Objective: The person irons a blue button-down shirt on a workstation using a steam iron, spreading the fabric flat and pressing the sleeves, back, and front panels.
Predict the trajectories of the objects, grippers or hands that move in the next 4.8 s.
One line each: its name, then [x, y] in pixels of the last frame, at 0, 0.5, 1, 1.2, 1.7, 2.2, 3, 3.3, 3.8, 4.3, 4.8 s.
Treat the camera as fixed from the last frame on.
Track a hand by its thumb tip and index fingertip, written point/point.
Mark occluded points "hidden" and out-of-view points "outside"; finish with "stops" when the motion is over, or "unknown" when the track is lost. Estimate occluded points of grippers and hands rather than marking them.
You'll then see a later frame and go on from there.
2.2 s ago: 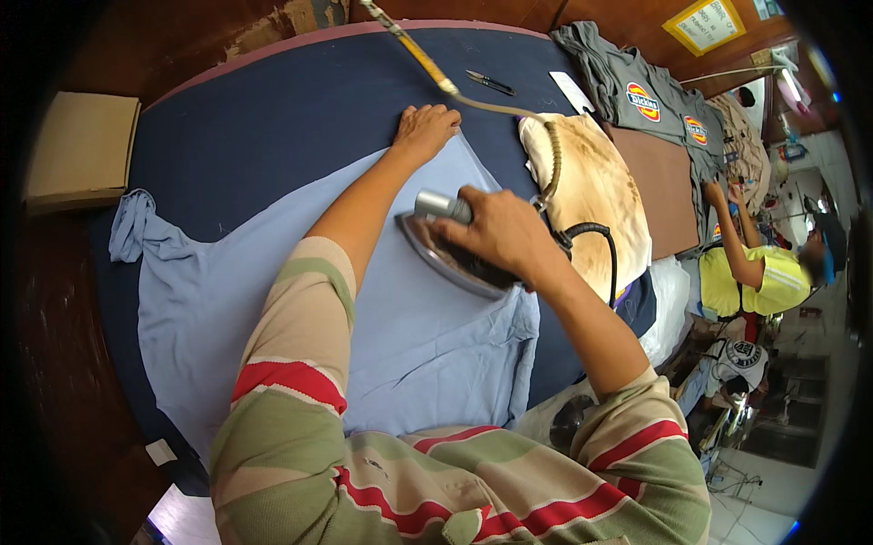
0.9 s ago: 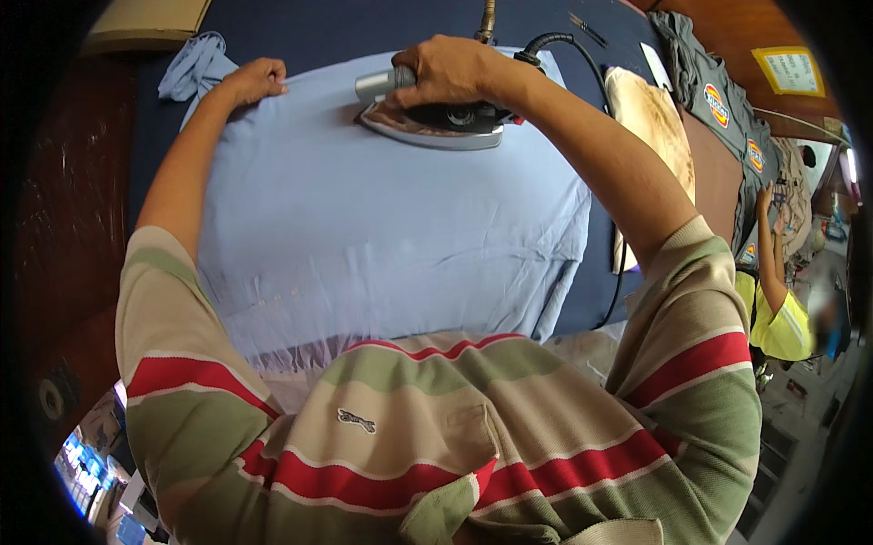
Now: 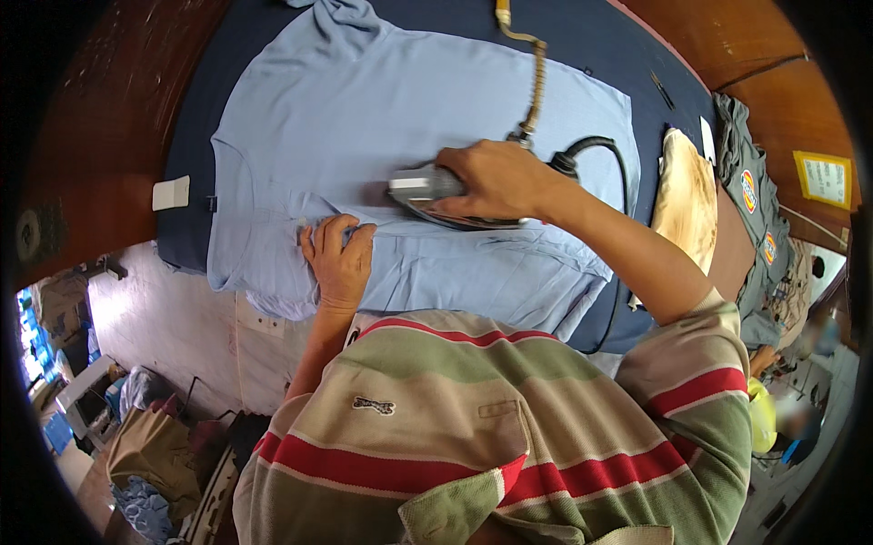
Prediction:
steam iron: [461, 202] [400, 202] [628, 186] [627, 186] [608, 229] [641, 140] [691, 230] [570, 174] [440, 90] [554, 159] [694, 226]
light blue button shirt: [389, 163] [417, 226] [451, 191] [448, 185] [437, 181] [417, 186] [431, 182] [413, 187] [395, 193] [426, 178] [408, 185]
left hand: [368, 233]/[370, 226] [363, 230]/[362, 224] [415, 230]/[421, 204] [543, 288]/[556, 279] [573, 314]/[575, 312] [576, 309]/[578, 304] [338, 156]/[335, 145] [311, 82]/[305, 65] [253, 73]/[245, 76] [246, 73]/[242, 75] [225, 105]/[217, 114]
right hand: [443, 207]/[450, 172] [378, 197]/[396, 162] [631, 163]/[638, 145] [627, 161]/[632, 145] [607, 207]/[613, 185] [643, 94]/[645, 94] [701, 203]/[706, 191] [568, 146]/[577, 115] [428, 40]/[439, 21] [558, 137]/[560, 107] [711, 203]/[722, 194]

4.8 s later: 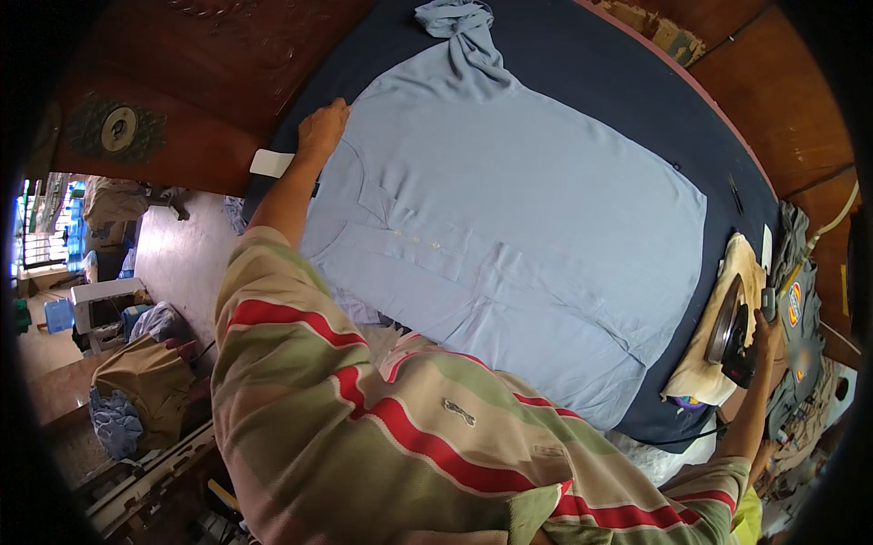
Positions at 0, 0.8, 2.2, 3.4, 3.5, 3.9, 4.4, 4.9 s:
light blue button shirt: [498, 232] [493, 244] [512, 206] [547, 221] [546, 218] [557, 232] [542, 219] [540, 209]
left hand: [349, 102]/[338, 108] [420, 3]/[421, 5] [327, 165]/[314, 158] [404, 145]/[403, 119] [402, 141]/[401, 116] [421, 185]/[413, 154] [430, 48]/[408, 30] outside
right hand: [757, 310]/[768, 302] [710, 154]/[715, 152] [655, 265]/[675, 245] [651, 292]/[671, 268] [651, 293]/[670, 267] [662, 348]/[679, 342] [703, 199]/[709, 207] [732, 156]/[745, 159]

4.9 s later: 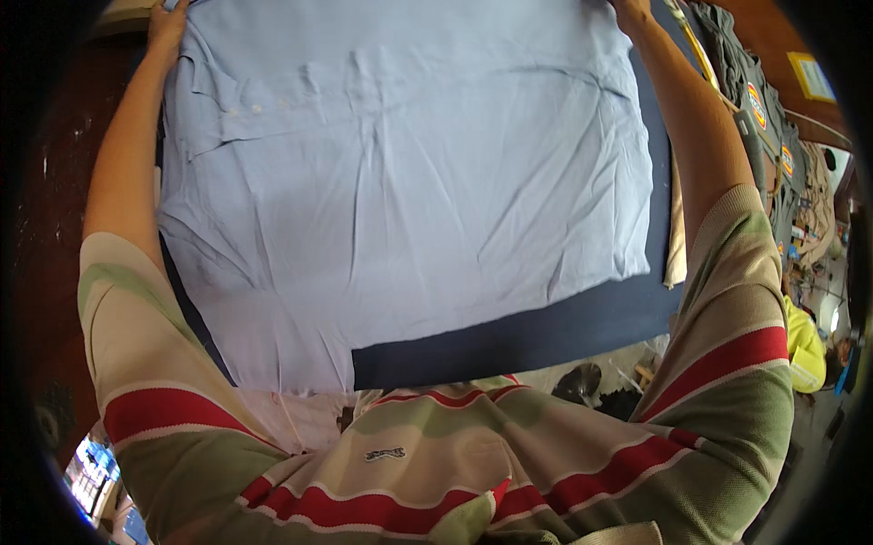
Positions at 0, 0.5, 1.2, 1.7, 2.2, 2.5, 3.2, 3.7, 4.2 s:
steam iron: [750, 157] [750, 157] [750, 157] [750, 157] [750, 157] [750, 157] [719, 181] [637, 248] [303, 428]
light blue button shirt: [402, 163] [419, 167] [428, 166] [371, 156] [357, 154] [360, 159] [330, 168] [330, 168] [297, 145]
left hand: [182, 2]/[170, 10] [370, 344]/[362, 318] [333, 332]/[319, 315] [203, 276]/[201, 285] [160, 234]/[153, 234] [182, 230]/[166, 211] [348, 376]/[343, 345] unknown
right hand: outside [626, 246]/[633, 249] [627, 172]/[638, 154] [563, 104]/[577, 70] [565, 108]/[575, 71] [578, 106]/[588, 74] [725, 133]/[750, 118] [719, 121]/[732, 100] [310, 269]/[317, 194]

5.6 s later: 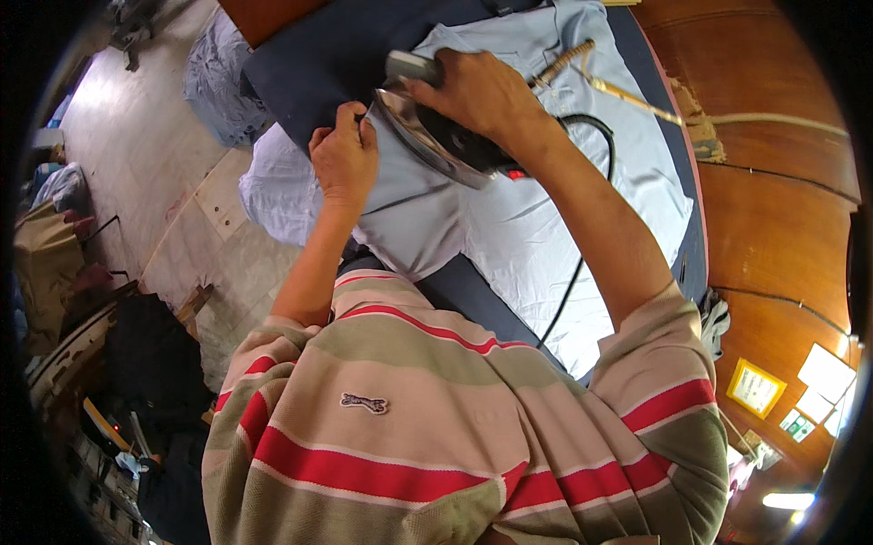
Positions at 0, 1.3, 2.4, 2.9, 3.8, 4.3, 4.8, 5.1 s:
steam iron: [443, 134] [470, 164] [483, 119] [460, 148] [471, 83] [520, 128] [524, 110] [509, 98]
light blue button shirt: [525, 211] [523, 225] [522, 197] [519, 217] [519, 171] [519, 198] [522, 182] [521, 188]
left hand: [364, 120]/[360, 110] [371, 121]/[364, 109] [387, 141]/[388, 100] [376, 144]/[380, 96] [377, 95]/[368, 94] [434, 65]/[438, 39] [408, 25]/[412, 11] [432, 37]/[422, 38]
right hand: [408, 87]/[443, 76] [454, 130]/[484, 122] [469, 75]/[495, 73] [442, 137]/[469, 115] [443, 38]/[479, 35] [512, 86]/[536, 87] [520, 66]/[544, 78] [503, 46]/[528, 64]

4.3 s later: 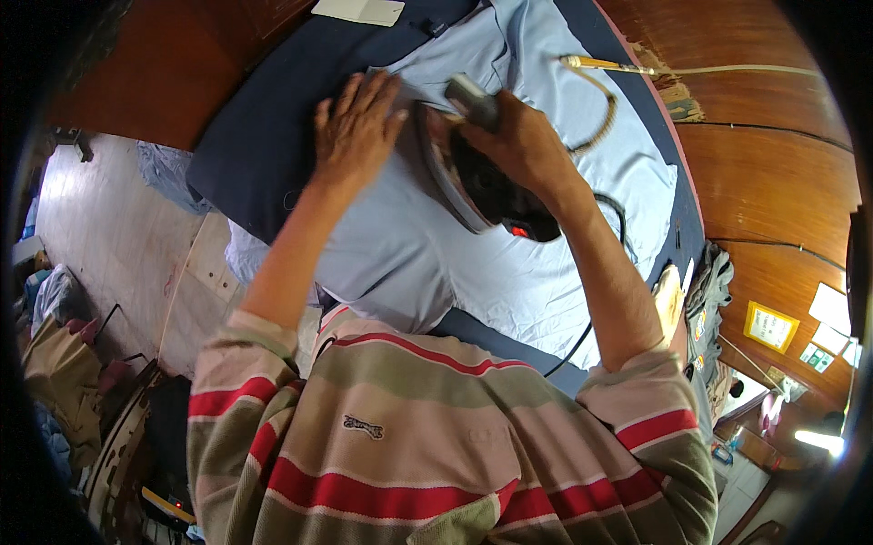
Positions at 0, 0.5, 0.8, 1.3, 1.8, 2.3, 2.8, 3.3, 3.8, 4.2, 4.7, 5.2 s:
steam iron: [484, 170] [484, 151] [466, 144] [447, 108] [426, 112] [479, 229] [532, 251] [595, 242] [579, 226] [543, 210] [515, 313] [478, 284]
light blue button shirt: [498, 245] [498, 229] [499, 222] [495, 191] [490, 195] [498, 151] [464, 203] [513, 208] [514, 203] [509, 248] [508, 210] [522, 207]
left hand: [378, 114]/[375, 82] [338, 79]/[337, 61] [369, 76]/[359, 79] [364, 76]/[355, 76] [343, 135]/[331, 132] [330, 160]/[313, 155] [439, 310]/[445, 290] [432, 300]/[435, 289] [452, 128]/[453, 94] [442, 117]/[452, 85] [416, 301]/[418, 290] [407, 299]/[410, 294]
right hand: [466, 126]/[493, 114] [470, 102]/[499, 102] [446, 84]/[479, 90] [423, 44]/[454, 49] [386, 56]/[424, 49] [477, 217]/[484, 184] [539, 226]/[549, 200] [605, 217]/[611, 193] [586, 211]/[589, 186] [543, 185]/[546, 157] [513, 316]/[508, 273] [467, 249]/[484, 219]

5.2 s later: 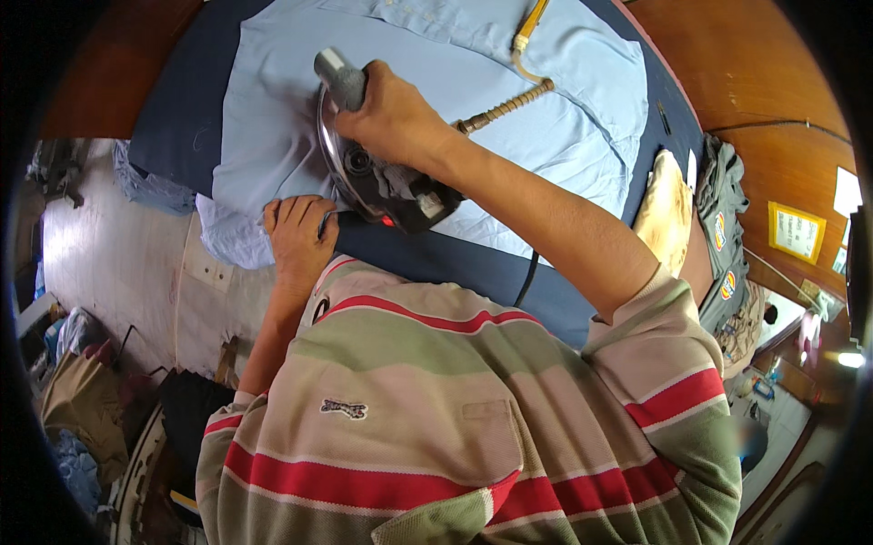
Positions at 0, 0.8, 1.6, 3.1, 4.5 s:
steam iron: [379, 166] [505, 138] [570, 191] [626, 207] [617, 196]
light blue button shirt: [443, 95] [433, 121] [460, 137] [472, 121] [488, 133]
left hand: [330, 215]/[330, 207] [465, 245]/[477, 228] [533, 307]/[554, 281] [337, 202]/[341, 191] [583, 279]/[584, 275]
right hand: [344, 125]/[373, 100] [501, 107]/[506, 80] [570, 171]/[564, 136] [644, 185]/[646, 173] [633, 164]/[637, 155]

